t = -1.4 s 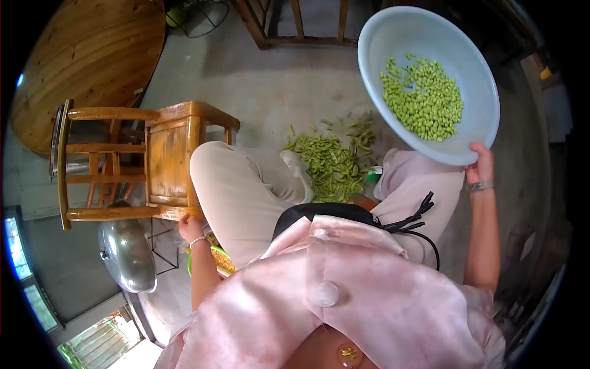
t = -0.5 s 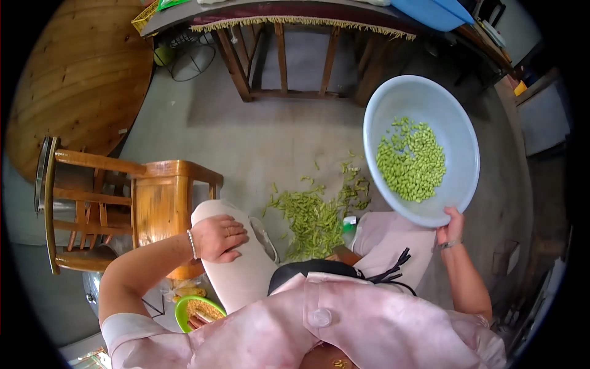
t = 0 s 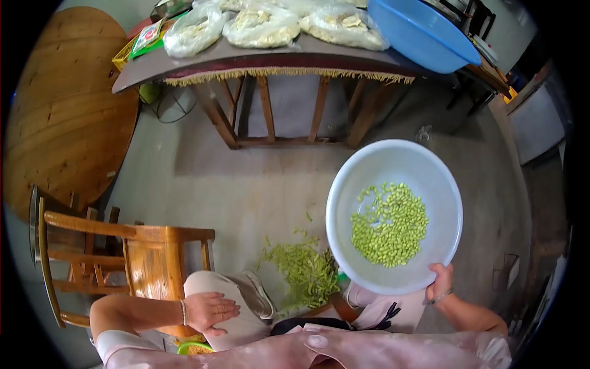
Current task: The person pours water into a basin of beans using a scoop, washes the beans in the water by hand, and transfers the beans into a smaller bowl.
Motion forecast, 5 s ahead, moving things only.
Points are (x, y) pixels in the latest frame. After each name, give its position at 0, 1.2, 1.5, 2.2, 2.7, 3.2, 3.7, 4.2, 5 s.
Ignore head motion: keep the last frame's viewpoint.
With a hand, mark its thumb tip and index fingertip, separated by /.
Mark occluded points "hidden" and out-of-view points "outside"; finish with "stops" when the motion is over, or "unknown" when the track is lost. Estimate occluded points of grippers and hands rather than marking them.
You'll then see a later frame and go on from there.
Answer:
pale blue-white plastic basin: (395, 217) (493, 184) (529, 159) (561, 138) (547, 101) (541, 104) (531, 94) (516, 71) (515, 58)
shelled green beans: (390, 226) (483, 205) (525, 178) (561, 148) (547, 112) (539, 114) (531, 103) (516, 78) (514, 64)
large stainless steel basin: hidden outside outside outside outside outside outside outside (415, 2)
left hand: (226, 329)/(238, 311) (228, 339)/(223, 335) (216, 347)/(219, 349) (225, 356)/(235, 362) (322, 231)/(321, 244) (427, 24)/(424, 35) (490, 38)/(487, 38) outside outside
right hand: (434, 266)/(435, 253) (526, 263)/(518, 252) (557, 239)/(550, 232) unknown

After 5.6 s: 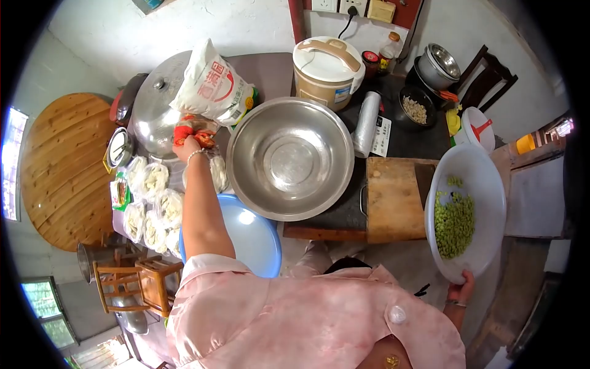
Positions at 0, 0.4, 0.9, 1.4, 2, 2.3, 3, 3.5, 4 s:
pale blue-white plastic basin: (466, 212) (464, 211) (464, 200) (457, 192) (459, 182) (455, 181) (445, 186) (445, 193) (421, 216)
shelled green beans: (454, 224) (452, 222) (452, 211) (448, 203) (452, 193) (448, 191) (450, 192) (446, 195) (423, 220)
orange and grey cloth bundle: (195, 132) (222, 131) stops
large stainless steel basin: (289, 159) (289, 159) (289, 159) (296, 162) (307, 174) (308, 175) (314, 173) stops
left hand: (191, 134)/(180, 135) (226, 138)/(221, 138) (250, 162)/(245, 155) (323, 214)/(325, 209) (286, 196)/(284, 196) (310, 184)/(303, 186) (415, 231)/(413, 227) (437, 245)/(431, 240) (419, 265)/(414, 264)
right hand: (464, 271)/(464, 263) (465, 272)/(466, 262) (467, 261)/(467, 252) (473, 243)/(472, 234) (482, 225)/(479, 216) (480, 225)/(477, 216) (482, 212)/(477, 206) (500, 199)/(493, 197) (495, 200)/(490, 197)

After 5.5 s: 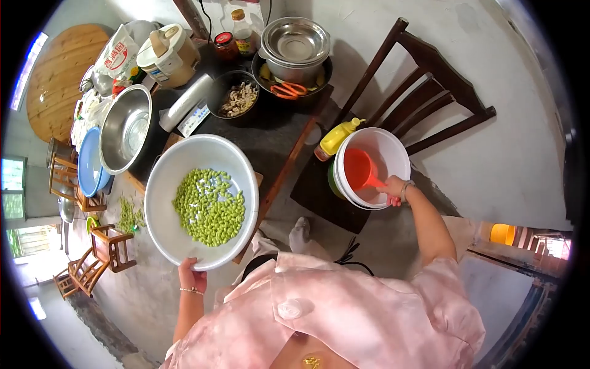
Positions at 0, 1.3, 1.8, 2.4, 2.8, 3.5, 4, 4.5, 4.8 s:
pale blue-white plastic basin: (202, 202) (218, 198) (261, 190) (252, 203) (233, 207) (196, 207) (184, 213) (176, 223) (173, 230)
shelled green beans: (209, 207) (219, 203) (254, 197) (244, 213) (230, 218) (199, 209) (185, 215) (177, 218) (175, 229)
red plastic water scoop: (360, 170) (373, 172) (382, 170) (282, 187) (270, 180) (260, 160) (369, 180) (367, 164) (367, 164)
left hand: (193, 258)/(192, 259) (200, 251)/(201, 245) (230, 228)/(234, 225) (223, 241)/(224, 232) (208, 249)/(209, 240) (181, 252)/(182, 238) (169, 259)/(170, 246) (170, 275)/(169, 261) (173, 283)/(172, 271)
right hand: (380, 191)/(387, 194) (380, 193)/(379, 198) (393, 235)/(390, 235) (314, 251)/(312, 243) (303, 253)/(306, 233) (281, 262)/(286, 241) (386, 194)/(396, 189) (283, 74)/(292, 51) (293, 55)/(297, 49)

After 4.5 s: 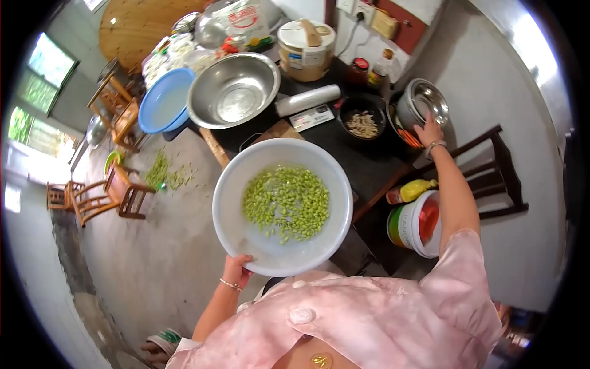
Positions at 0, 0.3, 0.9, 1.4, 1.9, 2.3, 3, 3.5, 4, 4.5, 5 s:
pale blue-white plastic basin: (282, 207) (276, 213) (226, 220) (198, 208) (192, 162) (214, 108) (237, 96) (236, 95) (238, 98) stops
shelled green beans: (286, 202) (278, 212) (228, 218) (181, 208) (166, 168) (187, 111) (218, 87) (222, 83) (238, 95) stops
small stainless steel bowl: (429, 103) (426, 99) (340, 145) (277, 159) (283, 167) (287, 172) (287, 172) (287, 172) (287, 172) (287, 172) (276, 159)
left hand: (250, 256)/(248, 241) (250, 266)/(247, 252) (202, 273)/(201, 261) (158, 250)/(162, 239) (140, 198)/(146, 192) (159, 129)/(161, 125) (190, 95)/(189, 97) (215, 90)/(221, 74) (243, 108)/(247, 104) (242, 93)/(237, 95) (252, 107)/(260, 96)
right hand: (417, 126)/(428, 112) (425, 114)/(427, 111) (351, 172)/(346, 168) (261, 180)/(263, 165) (213, 165)/(218, 152) (232, 111)/(239, 97) (249, 107)/(258, 106) (242, 91)/(248, 87) (240, 103)/(241, 104) (241, 105)/(241, 108) (273, 137)/(275, 134)

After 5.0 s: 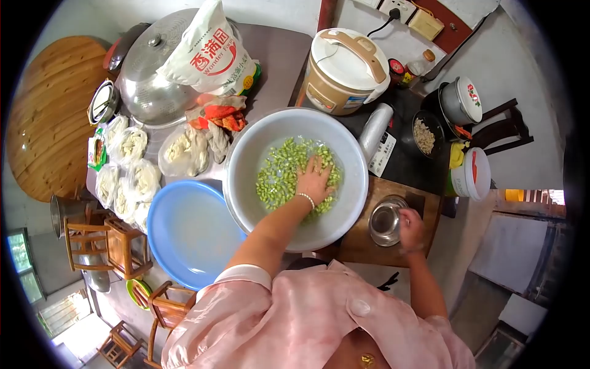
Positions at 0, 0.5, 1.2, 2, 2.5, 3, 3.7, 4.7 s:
small stainless steel bowl: (390, 221) (389, 219) (379, 212) stops
left hand: (333, 186)/(328, 166) (327, 180)/(321, 183) (302, 215)/(291, 198) (298, 179)/(295, 166) (298, 193)/(298, 183) (298, 182)/(292, 188) (295, 170)/(294, 164) (298, 200)/(297, 199)
right hand: (402, 217)/(402, 212) (396, 231)/(407, 225) (408, 211)/(408, 206) (317, 164)/(313, 158) (310, 183)/(315, 179) (303, 187)/(304, 188) (299, 163)/(298, 163) (308, 194)/(310, 195)

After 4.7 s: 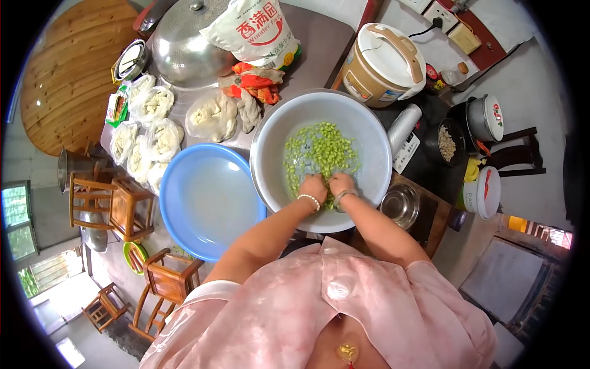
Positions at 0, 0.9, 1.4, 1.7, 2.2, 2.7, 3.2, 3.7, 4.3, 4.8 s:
left hand: (321, 181)/(319, 180) (329, 154)/(338, 154) (327, 166)/(332, 168) (328, 169)/(332, 171) (319, 158)/(327, 158) (324, 162)/(325, 146) (321, 178)/(318, 182) (321, 164)/(319, 172) (320, 163)/(320, 162) (311, 148)/(311, 142)
right hand: (331, 178)/(332, 179) (330, 162)/(329, 156) (323, 163)/(322, 160) (321, 157)/(323, 156) (341, 145)/(338, 137) (334, 153)/(334, 144) (326, 181)/(327, 182) (326, 172)/(327, 171) (334, 154)/(332, 149) (330, 145)/(328, 134)

